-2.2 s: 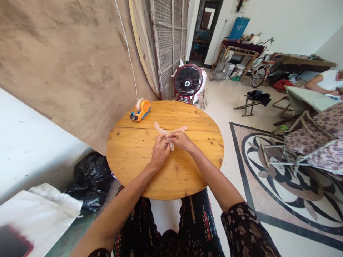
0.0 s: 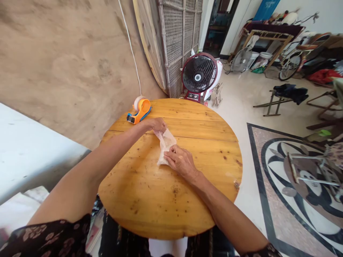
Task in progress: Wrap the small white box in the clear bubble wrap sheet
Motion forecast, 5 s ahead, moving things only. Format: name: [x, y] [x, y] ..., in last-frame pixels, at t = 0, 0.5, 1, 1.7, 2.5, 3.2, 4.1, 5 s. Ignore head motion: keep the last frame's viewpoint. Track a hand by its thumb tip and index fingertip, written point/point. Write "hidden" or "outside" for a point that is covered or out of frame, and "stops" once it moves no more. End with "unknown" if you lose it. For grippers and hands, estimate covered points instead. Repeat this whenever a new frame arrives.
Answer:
left hand: [163, 132]/[163, 132] [167, 133]/[166, 133] [171, 133]/[168, 131] [172, 132]/[172, 130] [176, 127]/[169, 129] [172, 131]/[167, 131] unknown

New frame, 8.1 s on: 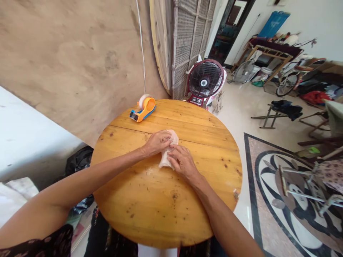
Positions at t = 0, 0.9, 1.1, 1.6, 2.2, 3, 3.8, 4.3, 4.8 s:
left hand: [171, 140]/[171, 143] [171, 134]/[171, 135] [171, 134]/[171, 136] [172, 134]/[170, 135] [172, 135]/[166, 134] [173, 133]/[168, 134] stops
right hand: [169, 157]/[167, 156] [169, 158]/[167, 156] [169, 158]/[167, 156] [169, 158]/[167, 156] [169, 157]/[167, 156] [169, 157]/[167, 156] [166, 164]/[167, 156] [165, 165]/[166, 156] [169, 168]/[165, 155]

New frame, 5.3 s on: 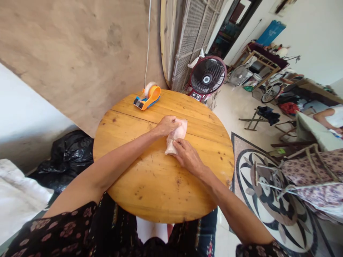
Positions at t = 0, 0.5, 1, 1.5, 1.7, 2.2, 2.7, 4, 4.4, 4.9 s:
clear bubble wrap sheet: [176, 136] [177, 141] [177, 139] [176, 139] [176, 141] [177, 139] [179, 143] stops
small white box: [171, 147] [174, 150] [174, 147] [173, 145] [175, 146] [177, 142] stops
left hand: [180, 124]/[175, 125] [182, 130]/[177, 131] [181, 129]/[176, 130] [180, 130]/[175, 131] [181, 132]/[176, 133] [181, 132]/[176, 133] [184, 136]/[179, 137] [185, 136]/[178, 135] [183, 135]/[178, 134] [182, 134]/[176, 134]
right hand: [175, 154]/[171, 144] [178, 155]/[173, 145] [177, 152]/[176, 144] [178, 151]/[178, 145] [179, 153]/[177, 143] [178, 148]/[177, 136] [179, 148]/[178, 142] [179, 148]/[185, 147] stops

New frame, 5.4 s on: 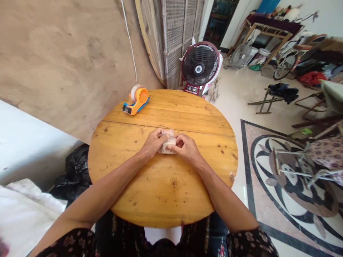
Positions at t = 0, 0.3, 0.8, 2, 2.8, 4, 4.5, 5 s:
left hand: [171, 136]/[167, 135] [173, 145]/[173, 133] [171, 145]/[173, 133] [171, 145]/[172, 139] [172, 147]/[177, 139] [173, 149]/[177, 141] [172, 147]/[175, 141] [172, 144]/[174, 139]
right hand: [168, 147]/[177, 146] [170, 146]/[179, 128] [169, 147]/[175, 138] [171, 142]/[174, 136] [176, 141]/[178, 131] [179, 136]/[178, 140] [177, 139]/[175, 142] [174, 143]/[170, 143]

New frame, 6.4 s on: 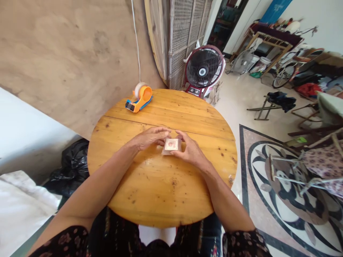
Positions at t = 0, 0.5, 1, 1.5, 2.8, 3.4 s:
clear bubble wrap sheet: [171, 146] [171, 151] [170, 157] stops
small white box: [171, 145] [172, 149] [171, 156] stops
left hand: [171, 134]/[173, 133] [165, 153]/[164, 138] [166, 165]/[169, 147] [166, 166]/[171, 153] [165, 167]/[172, 156] [164, 168]/[168, 143]
right hand: [172, 152]/[175, 131] [173, 164]/[173, 138] [173, 166]/[176, 147] [169, 167]/[174, 150] [167, 168]/[173, 147] [168, 172]/[175, 147]

